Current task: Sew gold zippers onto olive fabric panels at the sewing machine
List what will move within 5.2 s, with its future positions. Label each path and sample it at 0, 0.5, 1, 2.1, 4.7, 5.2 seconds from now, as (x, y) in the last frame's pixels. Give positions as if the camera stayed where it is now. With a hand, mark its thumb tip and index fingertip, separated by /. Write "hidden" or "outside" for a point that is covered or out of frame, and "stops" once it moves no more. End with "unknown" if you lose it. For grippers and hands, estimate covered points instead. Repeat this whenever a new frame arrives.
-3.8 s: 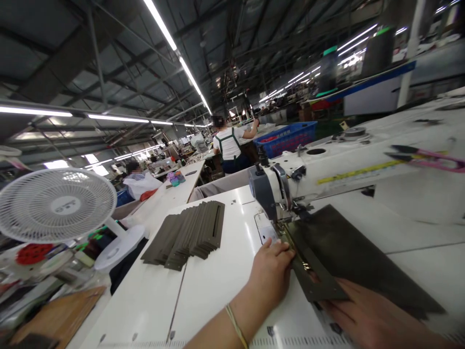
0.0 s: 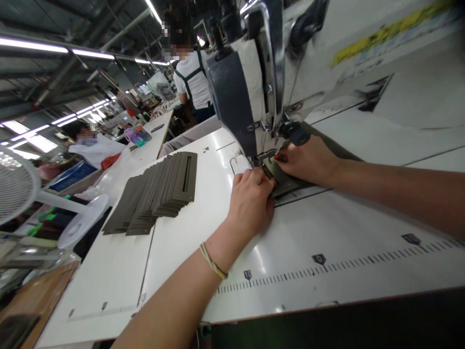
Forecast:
olive fabric panel with gold zipper: (285, 181) (311, 155) (311, 151) (305, 145) (331, 171) (327, 164)
left hand: (268, 194)/(274, 188) (267, 203)/(273, 185) (271, 195)/(274, 194) (263, 187)/(264, 189) (320, 251)/(322, 233) (387, 218)/(389, 187)
right hand: (275, 156)/(283, 159) (288, 197)/(274, 197) (285, 193)/(279, 202) (277, 173)/(263, 178) unknown

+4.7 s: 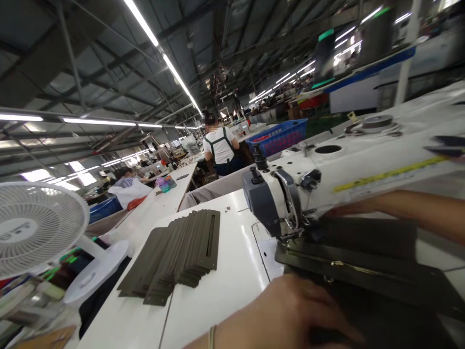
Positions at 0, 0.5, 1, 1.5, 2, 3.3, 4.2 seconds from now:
olive fabric panel with gold zipper: (363, 271) (359, 253) (370, 284) (366, 252) (369, 257) (366, 247) (353, 239)
left hand: outside outside/(444, 301) (291, 273)/(293, 265) (277, 253)/(285, 253) (289, 265)/(293, 262) (284, 257)/(288, 260) (282, 254)/(287, 259)

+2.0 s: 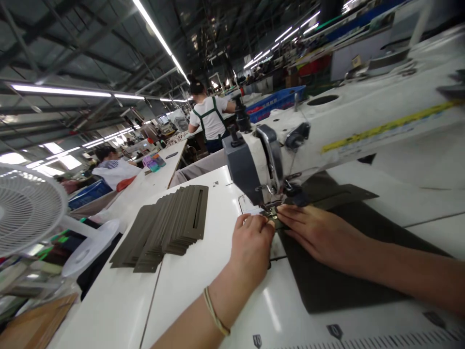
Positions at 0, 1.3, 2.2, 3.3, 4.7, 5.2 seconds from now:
olive fabric panel with gold zipper: (345, 218) (343, 210) (332, 204) (322, 274) (343, 257) (343, 272)
left hand: (270, 231)/(274, 228) (266, 224)/(270, 227) (265, 222)/(269, 226) (293, 241)/(291, 236) (277, 249)/(279, 247) (277, 245)/(278, 249)
right hand: (288, 225)/(273, 219) (284, 222)/(275, 221) (283, 215)/(271, 208) (327, 239)/(331, 260) (343, 202)/(334, 206) (308, 207)/(324, 209)

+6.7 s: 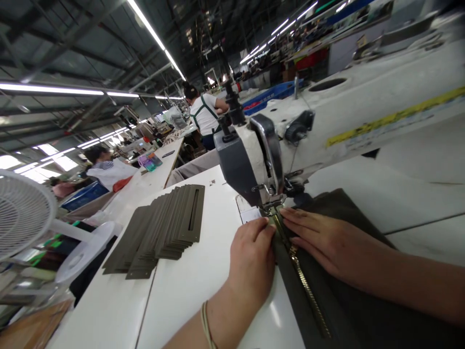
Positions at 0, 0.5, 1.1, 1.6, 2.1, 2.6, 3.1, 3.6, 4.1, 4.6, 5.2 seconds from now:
olive fabric panel with gold zipper: (338, 286) (342, 288) (347, 277) (334, 243) (343, 247) (326, 230) (317, 218) (296, 243) (299, 240) (309, 215) (314, 207)
left hand: (265, 236)/(277, 229) (281, 237)/(286, 234) (277, 232)/(284, 230) (279, 255)/(287, 244) (282, 255)/(286, 250) (276, 237)/(280, 236) (263, 233)/(273, 229) (268, 236)/(272, 234) (265, 235)/(272, 232) (274, 246)/(282, 239) (272, 233)/(278, 234)
right hand: (293, 235)/(278, 223) (296, 232)/(278, 222) (293, 225)/(277, 221) (361, 344)/(301, 294) (353, 310)/(305, 300) (329, 276)/(294, 274) (315, 255)/(281, 253) (277, 217)/(286, 220) (277, 208)/(285, 216) (307, 263)/(282, 242) (300, 241)/(275, 237)

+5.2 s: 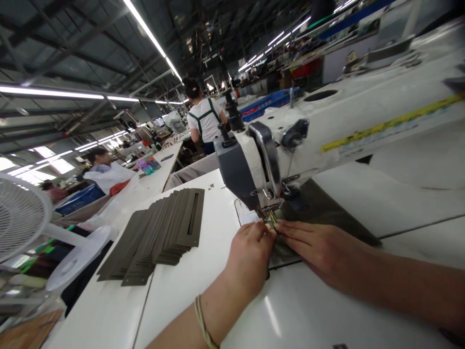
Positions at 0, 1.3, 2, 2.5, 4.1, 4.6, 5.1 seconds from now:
olive fabric panel with gold zipper: (312, 211) (306, 203) (305, 204) (306, 202) (338, 234) (340, 243) (342, 249)
left hand: (272, 237)/(277, 238) (266, 240)/(270, 239) (272, 235)/(273, 236) (271, 230)/(269, 231) (253, 231)/(267, 250) unknown
right hand: (299, 245)/(274, 241) (291, 231)/(269, 231) (301, 226)/(276, 226) (296, 220)/(272, 223) unknown

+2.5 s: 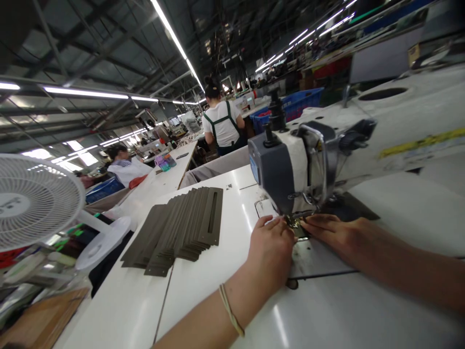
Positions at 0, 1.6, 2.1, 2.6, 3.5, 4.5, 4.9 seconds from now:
olive fabric panel with gold zipper: (341, 208) (398, 248) (394, 258) (391, 265) (413, 242) (375, 225) (381, 227)
left hand: (296, 236)/(294, 236) (293, 234)/(299, 256) unknown

